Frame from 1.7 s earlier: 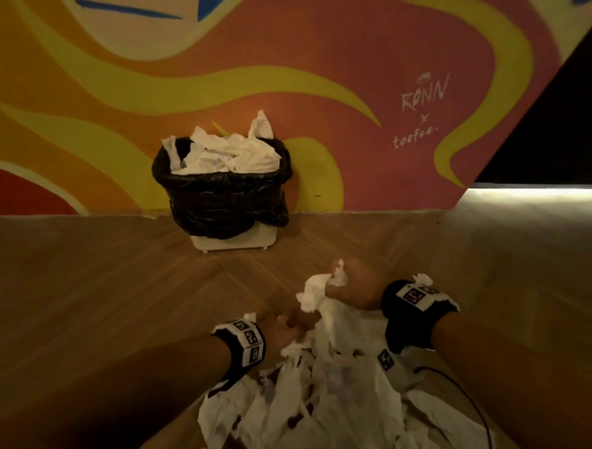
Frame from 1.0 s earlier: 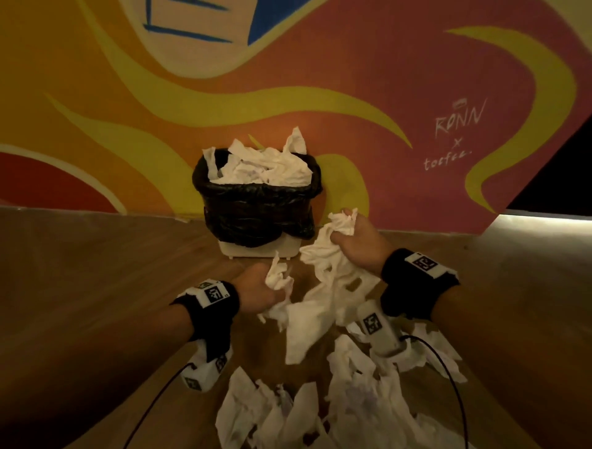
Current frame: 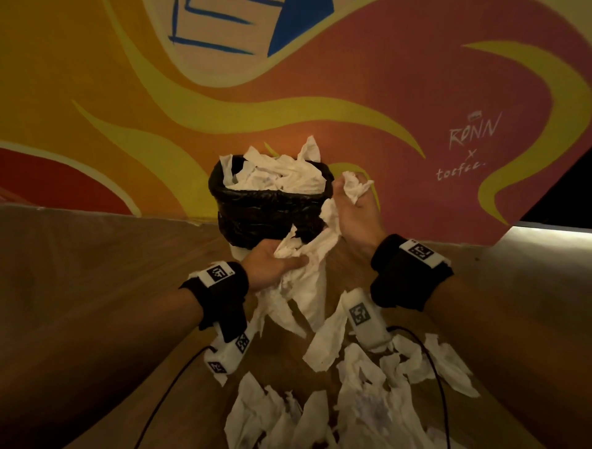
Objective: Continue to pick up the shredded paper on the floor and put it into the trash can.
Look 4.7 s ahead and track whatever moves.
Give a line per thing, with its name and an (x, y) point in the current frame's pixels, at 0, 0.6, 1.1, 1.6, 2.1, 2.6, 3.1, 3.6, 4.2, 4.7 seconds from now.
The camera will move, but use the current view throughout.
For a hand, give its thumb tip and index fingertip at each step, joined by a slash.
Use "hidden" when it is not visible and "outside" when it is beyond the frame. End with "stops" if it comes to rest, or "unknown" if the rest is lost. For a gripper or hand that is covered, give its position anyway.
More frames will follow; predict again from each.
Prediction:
bunch of white shredded paper: (305, 264) (307, 216) (281, 137) (273, 167) (267, 165) (268, 166) (273, 169) stops
handful of white paper strips: hidden hidden hidden hidden hidden hidden hidden (334, 327) (364, 305) (356, 315)
left hand: (308, 257)/(306, 262) (277, 219)/(282, 211) (254, 115)/(234, 107) (256, 169)/(254, 156) (262, 184)/(258, 196) (273, 178)/(269, 193) (270, 180)/(253, 195) (343, 222)/(327, 230) (368, 335)/(374, 324) (357, 334)/(348, 333)
right hand: (338, 177)/(333, 178) (347, 158)/(366, 159) (303, 116)/(312, 103) (300, 183)/(305, 182) (294, 177)/(288, 177) (280, 185)/(288, 198) (288, 188)/(303, 205) (385, 247)/(377, 253) (464, 329)/(461, 310) (452, 332)/(443, 332)

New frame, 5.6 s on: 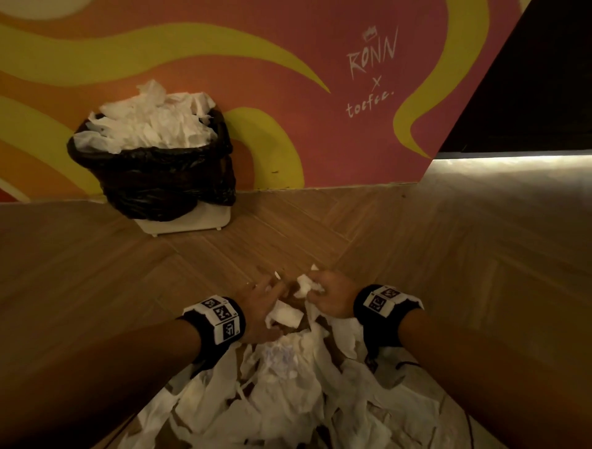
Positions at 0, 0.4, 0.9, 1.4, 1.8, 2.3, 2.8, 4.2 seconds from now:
handful of white paper strips: (282, 313) (262, 318) (213, 300) (175, 278) (123, 257) (73, 98) (112, 115) (128, 111)
handful of white shredded paper: (313, 292) (314, 319) (281, 344) (260, 289) (224, 262) (186, 135) (170, 107) (164, 110)
left hand: (284, 333)/(289, 293) (255, 311)/(270, 307) (242, 258)/(241, 258) (165, 252)/(180, 240) (151, 196)/(145, 206) (69, 108)/(53, 72) (115, 128)/(125, 126) (124, 119)/(129, 105)
right hand: (306, 291)/(304, 289) (291, 310)/(295, 313) (265, 342)/(269, 331) (239, 252)/(218, 247) (219, 263)/(228, 254) (184, 94)/(166, 81) (181, 129)/(186, 100) (180, 146)/(176, 127)

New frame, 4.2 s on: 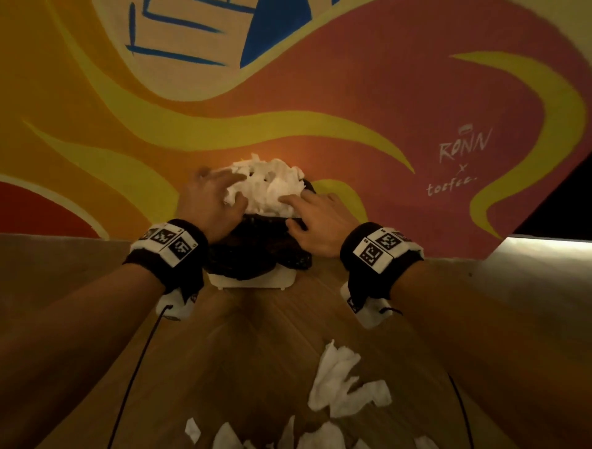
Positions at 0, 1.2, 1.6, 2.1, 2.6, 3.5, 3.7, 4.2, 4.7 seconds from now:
bunch of white paper strips: hidden outside (341, 401) (325, 427) (326, 420) (262, 185) (262, 190) (257, 202) (252, 195)
left hand: (243, 191)/(244, 177) outside (343, 372)/(353, 376) outside/(333, 409) (324, 409)/(322, 403) (218, 156)/(216, 135) (246, 182)/(238, 192) (230, 198)/(236, 207) (244, 237)/(256, 224)
right hand: (287, 220)/(282, 200) outside/(407, 444) (352, 408)/(347, 357) (351, 395)/(354, 388) (365, 349)/(359, 351) (308, 180)/(288, 174) (270, 202)/(269, 198) (267, 215)/(264, 225) (282, 201)/(278, 203)

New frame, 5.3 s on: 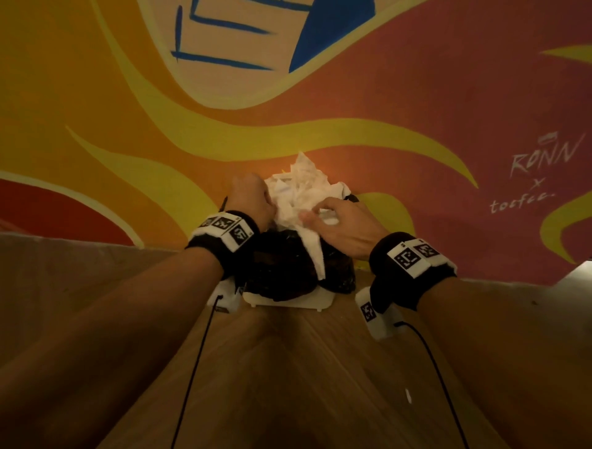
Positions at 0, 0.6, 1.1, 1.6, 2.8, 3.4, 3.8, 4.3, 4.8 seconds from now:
left hand: (268, 202)/(265, 212) (297, 216)/(296, 216) (291, 227)/(286, 234) (288, 209)/(279, 217) outside outside outside outside outside
right hand: (300, 212)/(312, 214) (320, 217)/(306, 218) (303, 225)/(307, 235) (365, 206)/(359, 213) outside outside outside outside outside

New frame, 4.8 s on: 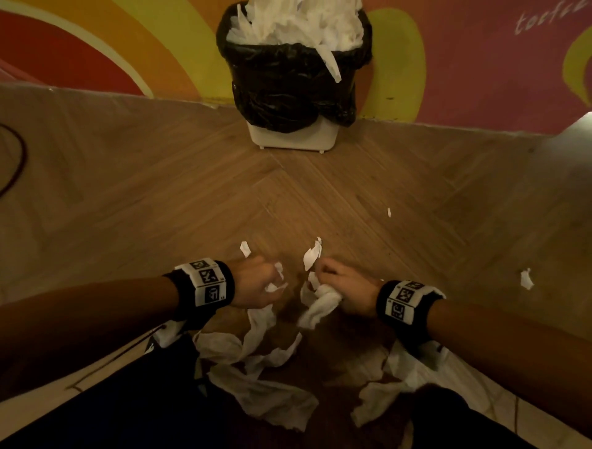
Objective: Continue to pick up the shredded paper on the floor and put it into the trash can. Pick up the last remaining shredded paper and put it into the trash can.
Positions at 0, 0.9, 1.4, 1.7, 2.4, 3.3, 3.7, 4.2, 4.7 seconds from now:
small wad of white paper: (275, 282) (255, 309) (285, 138) outside (281, 0) (292, 5) outside hidden hidden
small wad of white paper strips: (319, 301) (312, 264) (319, 207) (358, 31) (315, 16) (318, 1) outside hidden hidden
white paper scraps: (266, 396) (266, 396) (266, 396) (266, 396) (266, 396) (266, 396) (266, 396) (266, 396) (274, 378)
crumpled white paper scraps: (381, 393) (381, 393) (381, 393) (381, 393) (381, 393) (381, 393) (381, 393) (381, 393) (362, 370)
left hand: (284, 289)/(269, 295) (267, 296)/(280, 290) (282, 100)/(286, 107) outside (284, 20)/(278, 21) (299, 38)/(290, 54) (283, 10)/(276, 30) (288, 362)/(289, 346) (278, 359)/(291, 352)
right hand: (325, 294)/(315, 282) (321, 249)/(318, 243) (323, 208)/(331, 212) (354, 5)/(362, 37) (331, 29)/(315, 25) (319, 43)/(331, 61) (347, 34)/(336, 39) (367, 346)/(354, 335) (375, 356)/(362, 359)

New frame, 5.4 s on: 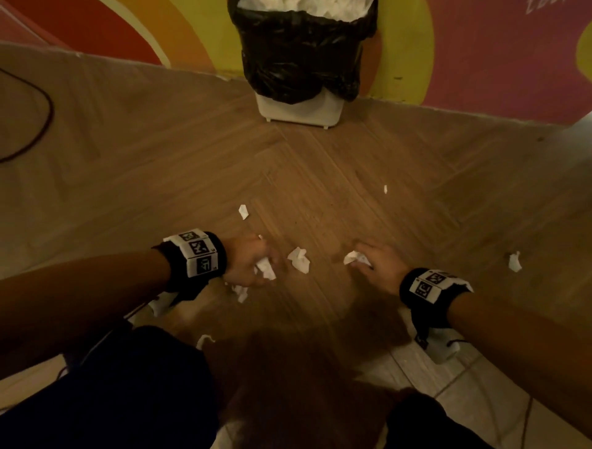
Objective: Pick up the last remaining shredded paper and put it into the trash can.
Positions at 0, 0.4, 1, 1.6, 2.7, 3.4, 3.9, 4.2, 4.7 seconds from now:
white paper scraps: (259, 271) (215, 328) (222, 272) (233, 213) (380, 184) (367, 138) outside outside outside
crumpled white paper scraps: (357, 259) (299, 256) (301, 247) (264, 234) (538, 247) (479, 209) outside outside outside
left hand: (268, 282)/(274, 272) (226, 350)/(220, 313) (225, 270)/(237, 271) (244, 212)/(242, 204) (394, 187)/(385, 186) (388, 116)/(386, 128) outside outside outside
right hand: (352, 262)/(351, 255) (292, 262)/(292, 246) (297, 250)/(294, 252) (256, 236)/(260, 237) (517, 236)/(523, 249) (477, 179)/(477, 185) outside outside outside

